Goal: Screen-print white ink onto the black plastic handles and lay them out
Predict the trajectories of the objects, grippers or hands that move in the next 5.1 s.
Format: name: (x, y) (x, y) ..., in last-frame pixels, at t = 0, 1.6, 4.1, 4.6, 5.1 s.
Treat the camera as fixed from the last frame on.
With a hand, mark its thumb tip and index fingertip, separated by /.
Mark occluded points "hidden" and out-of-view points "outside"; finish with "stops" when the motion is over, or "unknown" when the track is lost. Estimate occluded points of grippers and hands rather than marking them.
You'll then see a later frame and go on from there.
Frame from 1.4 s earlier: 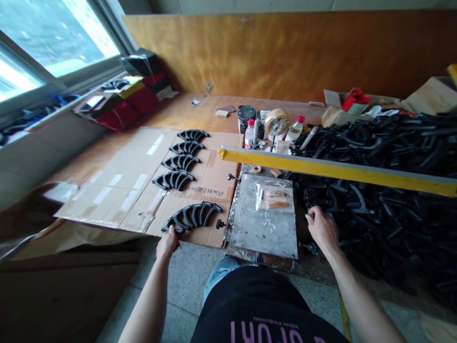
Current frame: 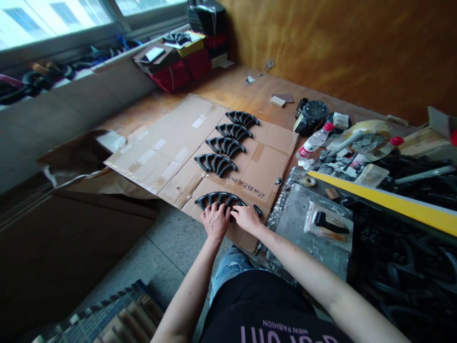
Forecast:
screen printing frame with green mesh: (378, 198) (333, 233) (343, 194) (377, 200) (321, 247)
curved black plastic handle: (329, 225) hidden (250, 216) hidden hidden
curved black plastic handle: hidden hidden (380, 277) (345, 235) hidden
left hand: (229, 209)/(225, 205) (336, 211)/(326, 211) (250, 218)/(239, 228) (349, 177)/(342, 198) (323, 222)/(312, 217)
right hand: (232, 212)/(232, 210) (399, 252)/(387, 240) (376, 278)/(365, 271) (345, 237)/(341, 231) (389, 241)/(375, 232)

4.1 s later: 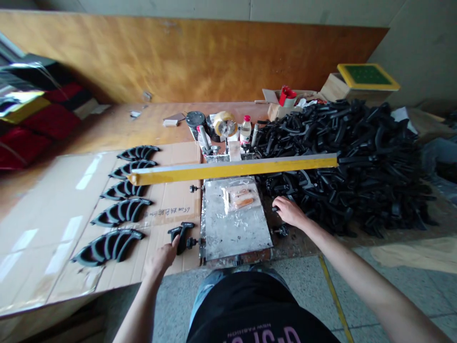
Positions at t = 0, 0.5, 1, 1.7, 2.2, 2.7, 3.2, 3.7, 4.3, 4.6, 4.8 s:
screen printing frame with green mesh: (234, 170) (237, 164) (241, 216) (237, 216) (237, 198) (238, 170) stops
small ink-covered squeegee: (234, 151) (234, 151) (234, 151) (235, 197) (231, 165) (235, 152) stops
curved black plastic handle: (277, 208) (241, 197) hidden hidden hidden (238, 197) (163, 247) (168, 246) stops
curved black plastic handle: hidden hidden hidden hidden hidden hidden hidden (276, 188) (240, 194) (237, 197) (237, 198)
left hand: (178, 238)/(174, 255) (173, 166)/(187, 181) (193, 204)/(202, 203) (207, 219)/(203, 210) unknown
right hand: (278, 210)/(272, 210) (246, 198)/(240, 196) (265, 183)/(260, 182) (240, 199)/(239, 202) (238, 169)/(233, 156) (247, 195)/(244, 188) (268, 195)/(265, 194) (282, 194)/(277, 188) (242, 201)/(242, 191) (237, 201)/(233, 188) (229, 212)/(225, 197)

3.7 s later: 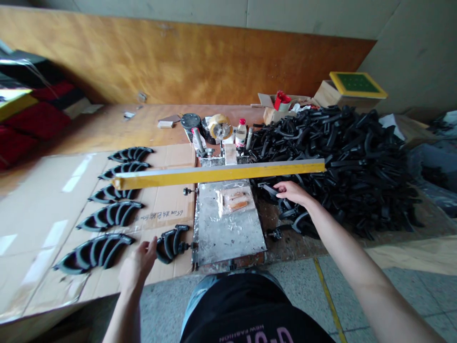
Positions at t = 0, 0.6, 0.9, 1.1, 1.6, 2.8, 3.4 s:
screen printing frame with green mesh: (223, 173) (223, 173) (226, 172) (226, 173) (226, 173) (228, 210) (229, 216)
small ink-covered squeegee: (231, 154) (231, 154) (231, 154) (231, 154) (231, 154) (231, 154) (223, 197)
curved black plastic handle: (270, 191) (234, 197) (231, 200) (232, 201) (234, 200) hidden hidden
left hand: (160, 236)/(157, 247) (175, 181)/(180, 186) (170, 175)/(178, 182) (171, 173)/(182, 182) (171, 176)/(184, 186) (177, 201)/(188, 200) (200, 222)/(197, 214)
right hand: (276, 197)/(271, 191) (236, 204)/(236, 194) (231, 204)/(227, 191) (223, 216)/(219, 200) (229, 230)/(222, 227) unknown

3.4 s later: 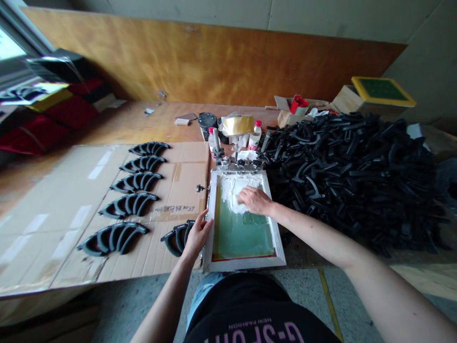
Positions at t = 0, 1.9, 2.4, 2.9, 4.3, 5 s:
screen printing frame with green mesh: (243, 217) (249, 174) (249, 174) (247, 218) (249, 210) (263, 170)
small ink-covered squeegee: (241, 198) (244, 161) stops
curved black plastic handle: hidden (284, 192) (246, 202) hidden hidden (220, 225)
left hand: (213, 220)/(209, 212) (161, 253)/(163, 267) (184, 185)/(191, 192) (199, 202)/(207, 200) (194, 194)/(206, 193) (224, 224)/(233, 229)
right hand: (246, 199)/(243, 199) (280, 193)/(283, 188) (249, 204)/(245, 201) unknown

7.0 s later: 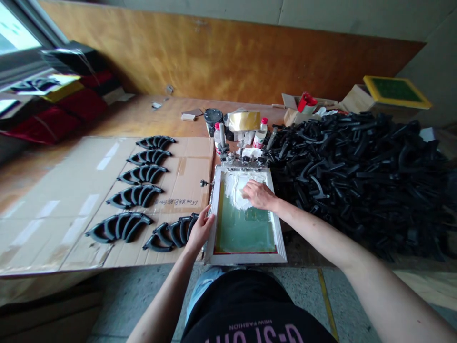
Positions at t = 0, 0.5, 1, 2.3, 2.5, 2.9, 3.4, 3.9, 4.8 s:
screen printing frame with green mesh: (246, 215) (246, 215) (254, 194) (247, 162) stops
small ink-covered squeegee: (246, 193) (248, 200) (250, 152) stops
nested bunch of black handles: hidden hidden hidden (168, 227) (168, 227) (168, 227) (171, 220) (169, 219) (172, 218)
left hand: (214, 215)/(211, 207) (214, 215)/(211, 207) (190, 180)/(208, 179) unknown
right hand: (247, 195)/(246, 195) (247, 203)/(244, 205) (282, 162)/(280, 158) (177, 229)/(185, 223) (180, 230)/(185, 222) (188, 227)/(191, 221) (189, 218)/(191, 214) (184, 213)/(186, 215) (189, 217)/(185, 217)

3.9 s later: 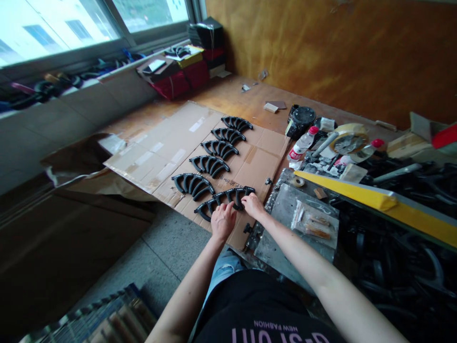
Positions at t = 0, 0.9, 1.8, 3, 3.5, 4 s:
curved black plastic handle: (203, 212) (200, 210) (198, 209) hidden hidden (245, 206)
nested bunch of black handles: (228, 199) (231, 200) (231, 196) (264, 133) stops
left hand: (234, 212)/(232, 203) (219, 208)/(215, 206) (218, 206)/(218, 204) unknown
right hand: (242, 201)/(241, 202) (244, 206)/(241, 204) (222, 211)/(225, 203) (252, 138)/(259, 131) (270, 199)/(265, 198) (377, 283)/(374, 279)

